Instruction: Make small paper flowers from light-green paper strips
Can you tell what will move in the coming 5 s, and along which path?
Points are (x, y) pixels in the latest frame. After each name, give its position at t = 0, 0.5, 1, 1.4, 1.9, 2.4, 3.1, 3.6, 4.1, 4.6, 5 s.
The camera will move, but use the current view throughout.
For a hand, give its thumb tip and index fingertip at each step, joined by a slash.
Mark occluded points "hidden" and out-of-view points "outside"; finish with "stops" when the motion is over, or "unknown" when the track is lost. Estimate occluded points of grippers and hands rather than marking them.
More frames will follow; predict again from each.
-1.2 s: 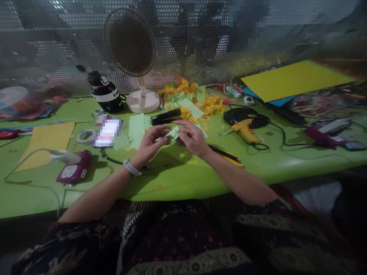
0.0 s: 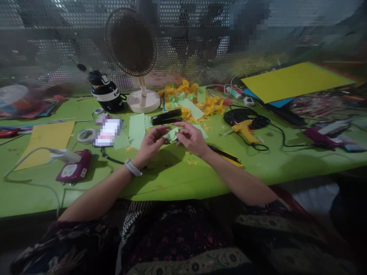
left hand: (168, 138)/(168, 130) (168, 138)/(168, 129) (168, 139)/(168, 129) (168, 139)/(168, 129) (167, 139)/(168, 129) (167, 139)/(168, 129) (168, 136)/(164, 123) (169, 137)/(167, 126) (168, 138)/(165, 122) stops
right hand: (174, 134)/(172, 127) (174, 134)/(172, 128) (174, 134)/(172, 128) (174, 134)/(171, 129) (174, 133)/(171, 128) (174, 134)/(171, 129) (175, 136)/(174, 131) (176, 134)/(172, 132) (175, 135)/(169, 133) (173, 136)/(167, 134) (172, 137)/(165, 132)

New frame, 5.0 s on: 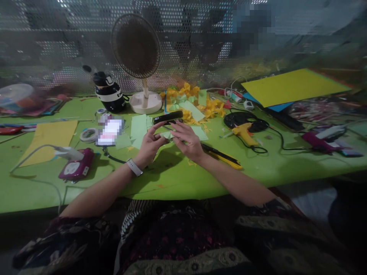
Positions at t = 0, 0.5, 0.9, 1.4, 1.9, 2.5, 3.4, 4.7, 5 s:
left hand: (169, 138)/(165, 123) (167, 137)/(162, 122) (166, 135)/(160, 123) (166, 135)/(163, 123) (170, 135)/(167, 126) (167, 135)/(168, 126) (167, 135)/(167, 130) stops
right hand: (173, 137)/(166, 132) (166, 144)/(164, 130) (162, 147)/(162, 128) (175, 131)/(174, 119) (176, 134)/(171, 125) (178, 128)/(176, 125) (177, 130)/(175, 125) stops

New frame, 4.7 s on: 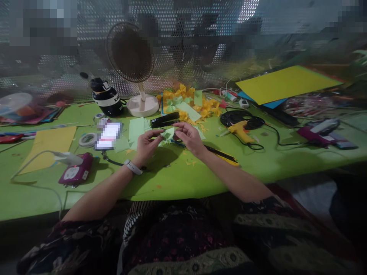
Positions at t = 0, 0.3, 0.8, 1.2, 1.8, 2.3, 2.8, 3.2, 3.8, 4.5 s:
left hand: (164, 136)/(164, 131) (164, 136)/(164, 132) (164, 135)/(163, 131) (164, 136)/(164, 132) (166, 139)/(167, 133) (159, 134)/(164, 129) (164, 136)/(166, 132) (163, 140)/(168, 137) (162, 140)/(165, 138) (163, 141)/(163, 142)
right hand: (174, 132)/(173, 127) (173, 134)/(172, 128) (174, 131)/(172, 128) (173, 133)/(171, 129) (173, 138)/(165, 132) (177, 135)/(169, 134) (176, 137)/(167, 135) (174, 139)/(166, 135) (175, 139)/(167, 138) (171, 139)/(169, 142)

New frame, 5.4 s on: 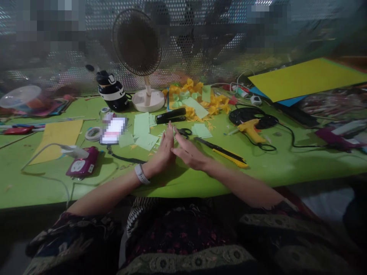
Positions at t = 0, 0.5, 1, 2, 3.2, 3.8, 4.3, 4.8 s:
left hand: (179, 150)/(178, 128) (182, 148)/(176, 120) (173, 131)/(172, 127) (173, 132)/(171, 123) (172, 133)/(171, 128) (171, 133)/(170, 133) (169, 138)/(172, 138) (171, 134)/(171, 128)
right hand: (170, 149)/(166, 128) (166, 148)/(170, 121) (160, 150)/(166, 124) (172, 134)/(177, 141) (177, 128)/(178, 135) (179, 131)/(177, 130) (176, 139)/(173, 134) (179, 133)/(178, 135)

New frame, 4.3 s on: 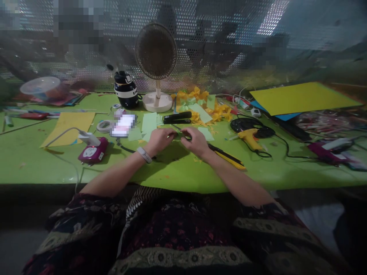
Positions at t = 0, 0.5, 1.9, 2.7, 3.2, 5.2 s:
left hand: (175, 137)/(178, 137) (179, 133)/(179, 127) (180, 135)/(177, 132) (184, 136)/(177, 139) (182, 133)/(174, 137) (140, 129)/(138, 123)
right hand: (181, 138)/(179, 134) (185, 133)/(184, 135) (183, 134)/(182, 131) (182, 134)/(182, 132) (182, 134)/(184, 135) (179, 144)/(176, 146)

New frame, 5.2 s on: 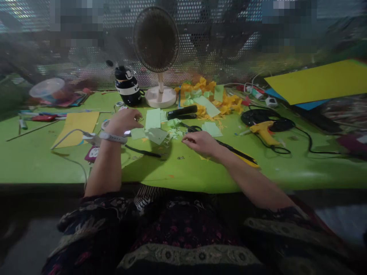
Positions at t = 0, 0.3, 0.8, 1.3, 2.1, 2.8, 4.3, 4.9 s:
folded light-green paper piece: hidden hidden (180, 127) (173, 122) (175, 122) (176, 125) (172, 122) (172, 122)
left hand: (143, 126)/(141, 120) (137, 129)/(136, 127) (178, 131)/(177, 126) (175, 125)/(172, 123) (176, 125)/(171, 123) (178, 128)/(173, 124) (180, 125)/(177, 120) (180, 126)/(178, 120)
right hand: (183, 142)/(181, 143) (183, 142)/(181, 144) (181, 134)/(185, 134) (194, 128)/(196, 128) (193, 132)/(195, 124) (190, 131)/(197, 129) (191, 142)/(197, 139) (190, 143)/(197, 139)

